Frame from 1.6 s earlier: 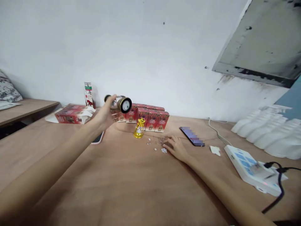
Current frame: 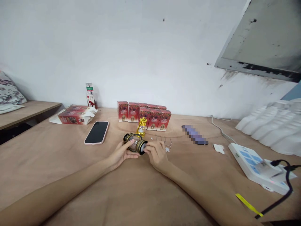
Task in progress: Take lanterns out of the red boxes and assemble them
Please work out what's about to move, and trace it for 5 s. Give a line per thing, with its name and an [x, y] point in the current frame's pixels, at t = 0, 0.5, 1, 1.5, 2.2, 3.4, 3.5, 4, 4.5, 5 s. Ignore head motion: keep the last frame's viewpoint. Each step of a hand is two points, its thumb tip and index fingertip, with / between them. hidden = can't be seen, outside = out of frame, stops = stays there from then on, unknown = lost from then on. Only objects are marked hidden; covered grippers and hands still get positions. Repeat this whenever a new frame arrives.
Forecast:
small white battery cover: [143, 148] [140, 143] [142, 147] [142, 150] [142, 151] [161, 140] [164, 144] hidden hidden hidden
right hand: [148, 150]/[144, 151] [153, 137]/[152, 140] [153, 143]/[150, 142] [146, 149]/[144, 150] [144, 150]/[144, 152] [164, 139]/[160, 139] [166, 143]/[163, 145] [161, 143]/[157, 144] [154, 139]/[152, 140] [163, 149]/[152, 145]

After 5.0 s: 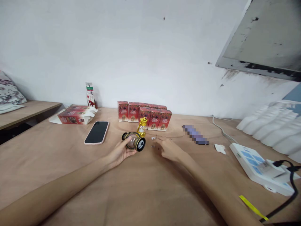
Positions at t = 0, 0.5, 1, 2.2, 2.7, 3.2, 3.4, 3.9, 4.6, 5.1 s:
bronze lantern: [134, 141] [134, 141] [136, 143] [137, 145] [136, 143] [133, 142] [136, 141] [130, 136] [126, 132] [125, 131]
left hand: [133, 137]/[136, 138] [132, 138]/[136, 138] [136, 139]/[138, 140] [137, 141]/[139, 142] [136, 139]/[138, 141] [137, 140]/[134, 137] [141, 142]/[131, 138] [137, 138]/[127, 132] [121, 128]/[125, 129] [128, 131]/[124, 127]
right hand: [163, 149]/[152, 145] [155, 147]/[151, 146] [146, 150]/[143, 150] [145, 152]/[143, 154] [145, 149]/[142, 149] [145, 148]/[144, 151] [147, 149]/[148, 152] [147, 150]/[145, 147] [148, 147]/[147, 143] [149, 147]/[149, 146]

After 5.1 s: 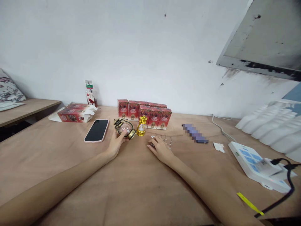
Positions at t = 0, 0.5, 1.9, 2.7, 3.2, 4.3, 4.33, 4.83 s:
bronze lantern: [125, 129] [127, 126] [130, 125] stops
red lantern box: [123, 109] [123, 109] hidden [134, 147] [137, 147] [138, 147] [138, 147] [134, 146]
right hand: [149, 146]/[148, 145] [150, 144]/[148, 145] [150, 144]/[145, 139] [147, 148]/[145, 136] [148, 148]/[146, 134] [148, 148]/[146, 150] [148, 148]/[146, 151] [144, 148]/[142, 151]

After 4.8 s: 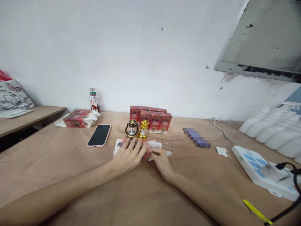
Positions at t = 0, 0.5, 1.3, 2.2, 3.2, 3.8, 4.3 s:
red lantern box: [135, 149] [127, 127] hidden [130, 108] [127, 107] [126, 106] [124, 102]
red lantern: hidden [145, 129] [141, 142] [140, 146] stops
thin wire lantern handle: hidden hidden [142, 128] [146, 145] stops
left hand: [139, 155]/[145, 144] [135, 136]/[136, 120] unknown
right hand: [145, 152]/[144, 156] [150, 124]/[150, 126] [144, 129]/[143, 132] [143, 121]/[136, 117] [141, 122]/[143, 126] [141, 124]/[142, 122] [142, 123]/[144, 109]

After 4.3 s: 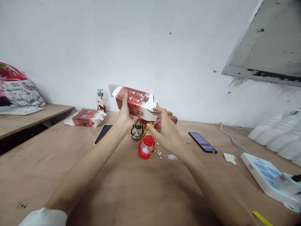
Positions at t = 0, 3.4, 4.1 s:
red lantern box: [135, 103] [79, 128] [79, 128]
red lantern: [147, 147] [148, 148] [151, 125]
thin wire lantern handle: [152, 147] [153, 148] [154, 120]
right hand: [150, 125]/[152, 110] [152, 146]/[147, 141] [161, 120]/[160, 113]

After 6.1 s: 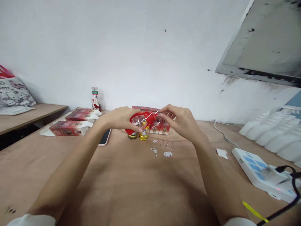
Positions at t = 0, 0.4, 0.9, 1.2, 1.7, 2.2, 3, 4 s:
red lantern: [141, 122] [131, 118] [131, 118] [131, 118] [139, 109] [142, 110] [129, 101] [136, 107]
thin wire lantern handle: [152, 116] [164, 129] [173, 138] [173, 143] [174, 147] stops
left hand: [144, 131]/[141, 118] [134, 127]/[131, 118] [133, 127]/[129, 119] [133, 128]/[129, 120] [144, 115]/[143, 109] [144, 103]/[144, 105] [130, 95]/[129, 95] [135, 100]/[135, 103]
right hand: [162, 115]/[159, 115] [168, 127]/[169, 131] [178, 140]/[178, 137] [177, 148]/[177, 144] [164, 126]/[167, 128] [150, 117]/[150, 118] [153, 133]/[153, 135] [154, 135]/[153, 136]

